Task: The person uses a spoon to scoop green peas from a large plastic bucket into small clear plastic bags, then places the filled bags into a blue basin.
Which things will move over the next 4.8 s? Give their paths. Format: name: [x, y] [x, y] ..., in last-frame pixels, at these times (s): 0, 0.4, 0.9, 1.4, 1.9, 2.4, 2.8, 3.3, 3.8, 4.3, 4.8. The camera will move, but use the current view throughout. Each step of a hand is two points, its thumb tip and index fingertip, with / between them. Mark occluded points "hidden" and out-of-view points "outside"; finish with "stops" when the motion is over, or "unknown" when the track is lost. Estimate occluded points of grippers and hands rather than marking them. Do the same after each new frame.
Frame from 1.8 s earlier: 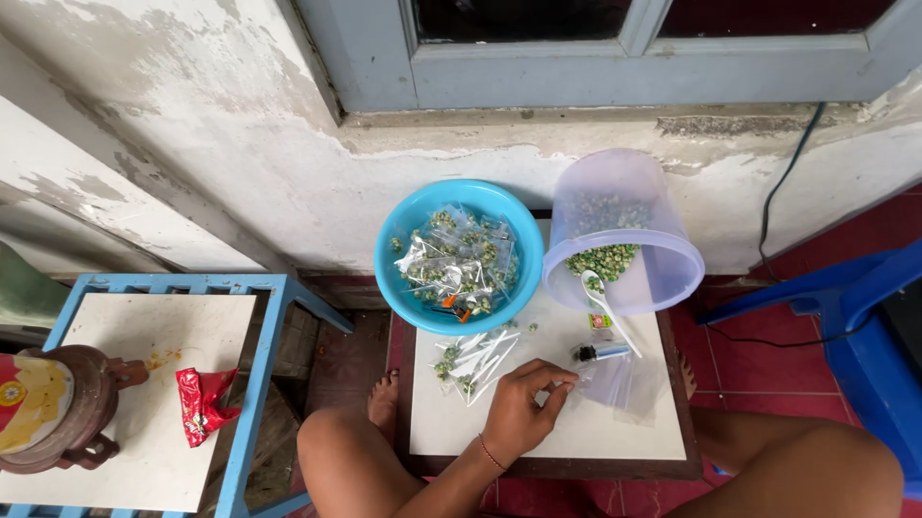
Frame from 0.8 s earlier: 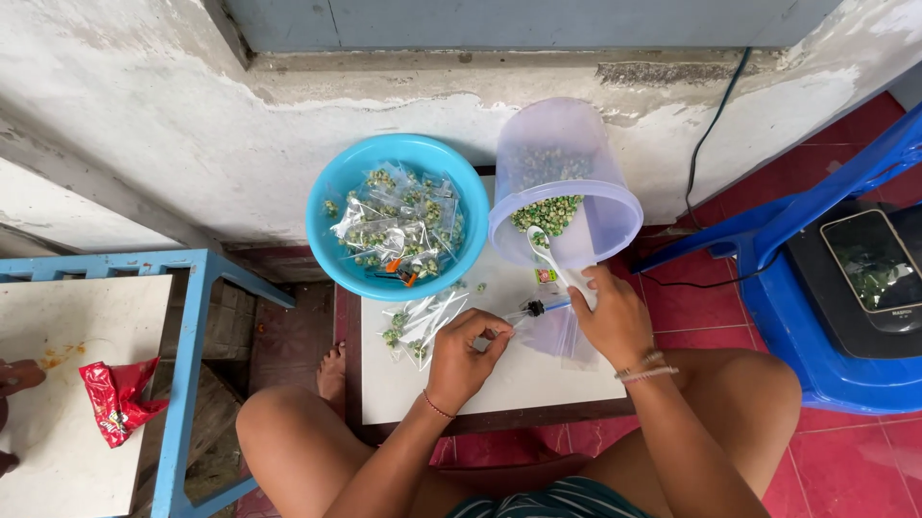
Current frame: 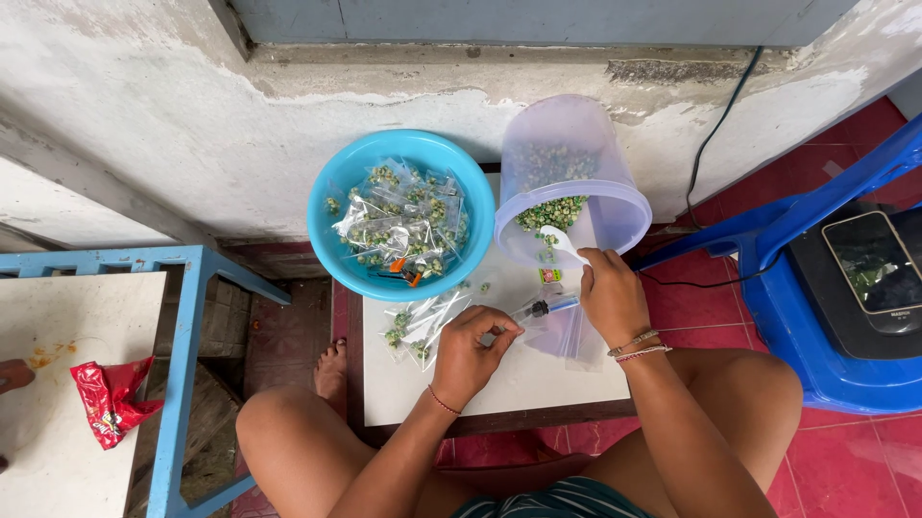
white plastic spoon: [565, 245] [581, 254] [561, 256] [558, 251] [562, 256] [579, 289] [567, 319] [562, 317] [593, 274] [569, 248] [571, 250]
right hand: [588, 267]/[581, 252] [602, 276]/[597, 264] [587, 277]/[581, 266] [581, 266]/[577, 258] [589, 275]/[583, 263] [614, 311]/[603, 299] [608, 339]/[596, 328] [608, 338]/[596, 328] [625, 301]/[615, 288] [594, 263]/[590, 254] [595, 270]/[591, 259]

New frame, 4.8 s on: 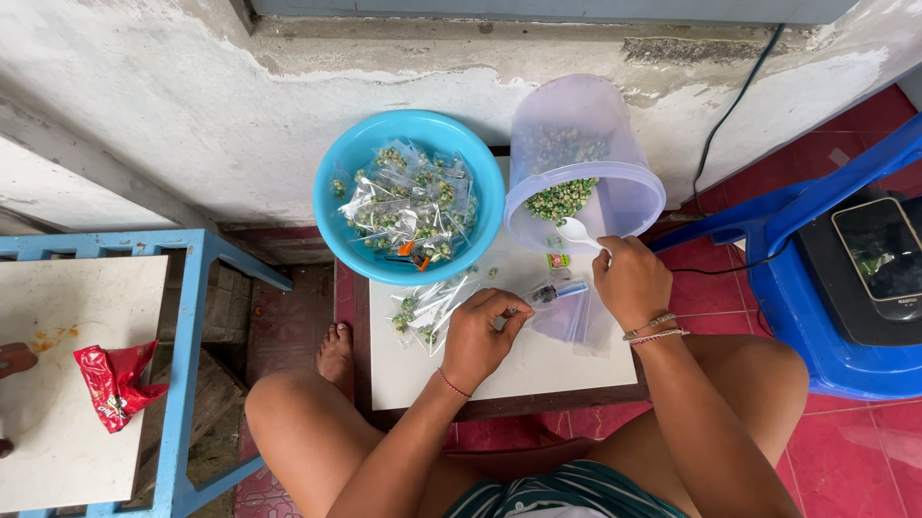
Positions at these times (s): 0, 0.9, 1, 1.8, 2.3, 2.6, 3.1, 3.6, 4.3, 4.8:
white plastic spoon: [581, 235] [581, 296] [577, 297] [577, 286] [600, 277] [600, 275] [581, 238] [567, 228] [575, 231] [583, 241]
small clear plastic bag: [536, 304] [532, 303] [532, 302] [531, 308] [522, 306] [518, 306] [525, 317] [527, 321] stops
left hand: [524, 311]/[527, 311] [521, 307]/[523, 307] [521, 307]/[522, 307] [524, 307]/[520, 299] [507, 300]/[502, 288] [507, 303]/[507, 290] [518, 311]/[515, 294] [523, 312]/[521, 298] stops
right hand: [605, 256]/[601, 244] [621, 322]/[605, 308] [618, 324]/[603, 310] [626, 313]/[609, 302] [638, 305]/[627, 289] [634, 302]/[624, 286] [605, 256]/[599, 248] [593, 248]/[589, 239] [605, 252]/[597, 239] [610, 260]/[605, 249]

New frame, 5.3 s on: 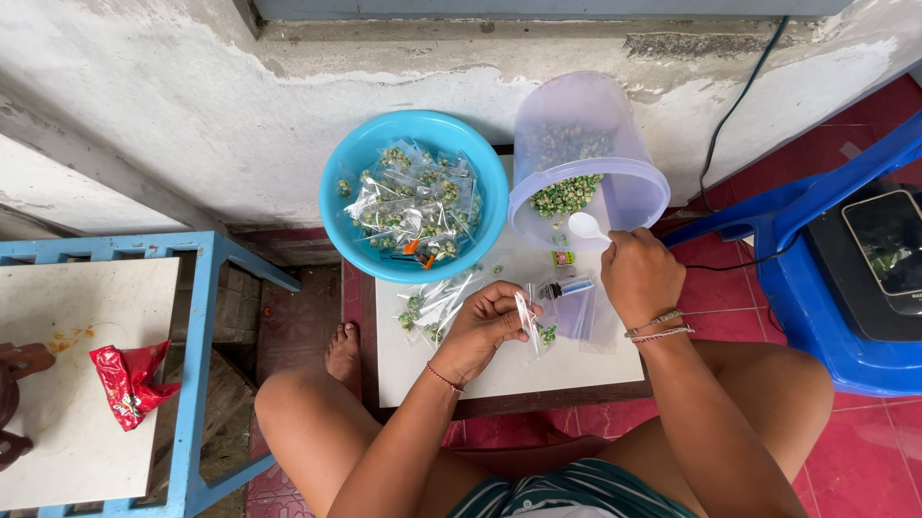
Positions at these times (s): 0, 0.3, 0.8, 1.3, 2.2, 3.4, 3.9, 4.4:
white plastic spoon: [591, 229] [575, 227] [566, 235] [557, 230] [588, 291] [616, 310] [615, 310] [607, 289]
small clear plastic bag: [534, 322] [534, 323] [535, 323] [534, 323] [539, 299] [503, 330] [480, 348] [464, 317]
left hand: [528, 314]/[526, 299] [530, 313]/[526, 298] [531, 314]/[527, 299] [531, 312]/[527, 299] [533, 306]/[526, 302] [500, 330]/[502, 324] [477, 360]/[480, 364] [509, 342]/[505, 333]
right hand: [616, 250]/[611, 238] [602, 247]/[597, 236] [593, 254]/[587, 244] [584, 248]/[577, 238] [629, 316]/[616, 302] [640, 330]/[634, 318] [638, 328]/[635, 315] [631, 311]/[626, 296]

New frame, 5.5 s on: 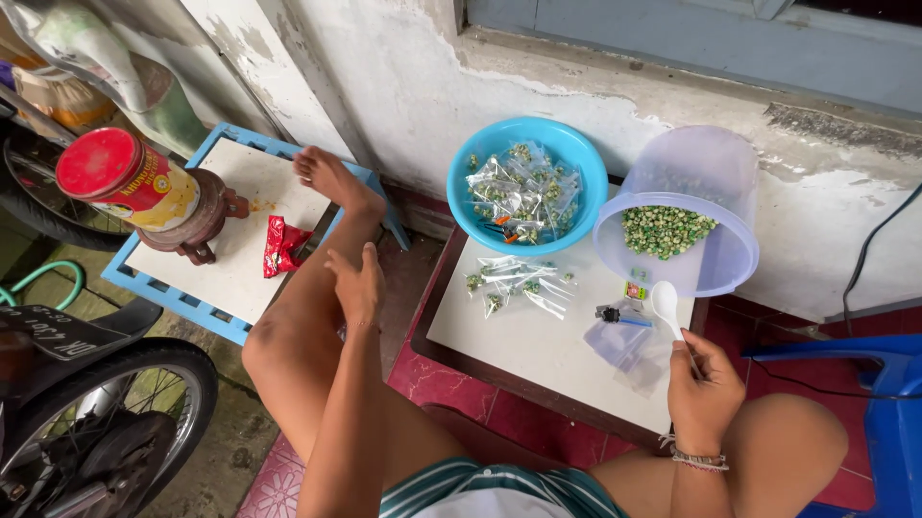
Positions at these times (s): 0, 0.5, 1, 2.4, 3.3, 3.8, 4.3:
white plastic spoon: [671, 317] [652, 321] [670, 329] [656, 312] [649, 307] [670, 298] [651, 287]
small clear plastic bag: hidden hidden hidden hidden [625, 339] [615, 328] [572, 344]
left hand: [365, 246]/[330, 252] [376, 292]/[360, 275] [524, 309]/[528, 295] [583, 371]/[602, 358] [598, 345]/[605, 341] [608, 335]/[610, 323] [567, 346]/[573, 340]
right hand: [683, 348]/[686, 335] [665, 349]/[666, 336] [689, 356]/[687, 342] [673, 337]/[672, 326] [666, 332]/[665, 324] [680, 334]/[676, 322] [659, 322]/[655, 300]

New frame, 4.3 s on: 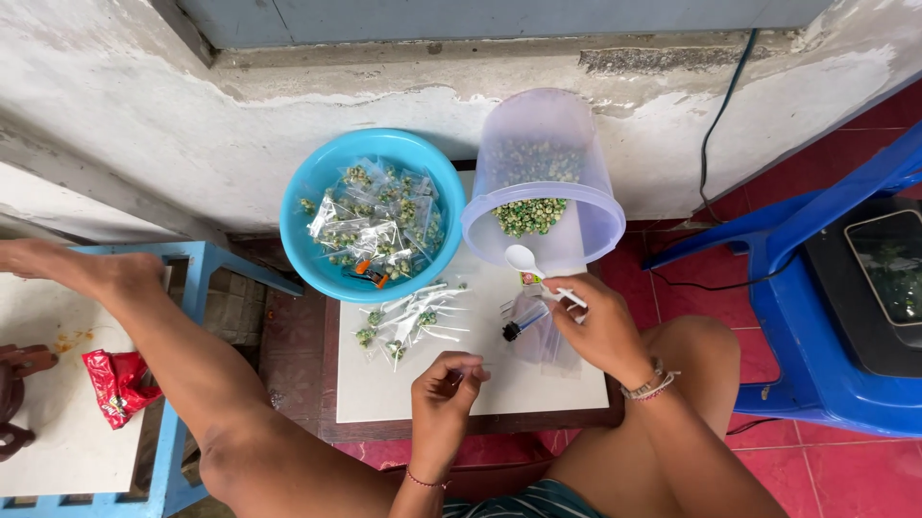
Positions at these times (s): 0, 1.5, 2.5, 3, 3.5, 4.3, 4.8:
small clear plastic bag: [483, 367] [494, 367] [496, 376] [495, 361] [488, 377] [481, 331] [473, 300]
left hand: [478, 371]/[482, 362] [498, 373]/[483, 370] [496, 375]/[503, 370] [493, 365]/[493, 353] [497, 376]/[499, 347] [485, 341]/[467, 345] [464, 313]/[472, 314]
right hand: [556, 304]/[544, 284] [560, 283]/[549, 275] [564, 279]/[553, 271] [564, 279]/[553, 273] [569, 279]/[556, 274] [574, 293]/[559, 291] [570, 299]/[554, 297]

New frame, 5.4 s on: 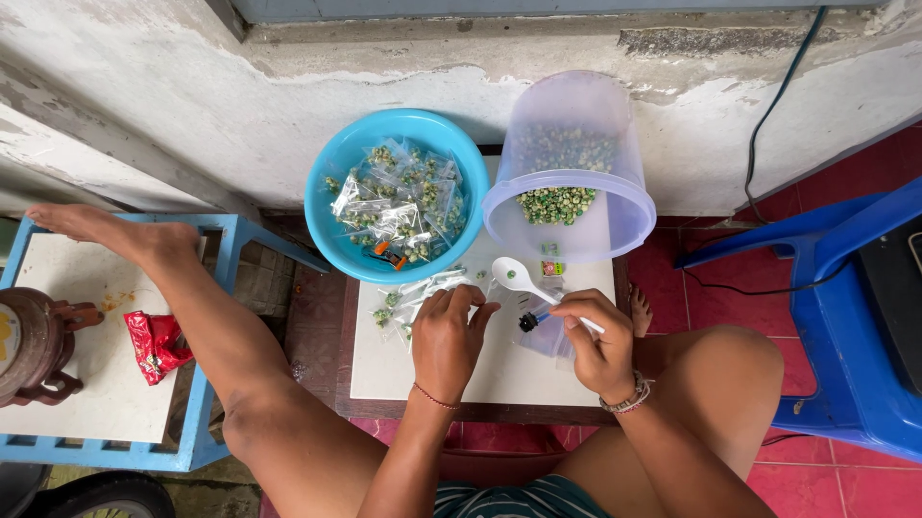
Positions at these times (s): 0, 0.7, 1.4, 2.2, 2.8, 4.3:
white plastic spoon: [532, 286] [575, 255] [562, 246] [566, 247] [566, 249] [560, 256]
small clear plastic bag: [490, 298] [498, 304] [500, 323] [499, 318] [503, 311] [492, 314]
left hand: [494, 304]/[477, 305] [500, 314]/[481, 318] [498, 328]/[494, 326] [485, 318]/[487, 319] [486, 310]/[484, 313] [483, 318]/[477, 321]
right hand: [570, 312]/[552, 312] [602, 282]/[583, 274] [582, 267]/[573, 257] [588, 271]/[575, 261] [599, 278]/[584, 273] [579, 276]/[566, 265]

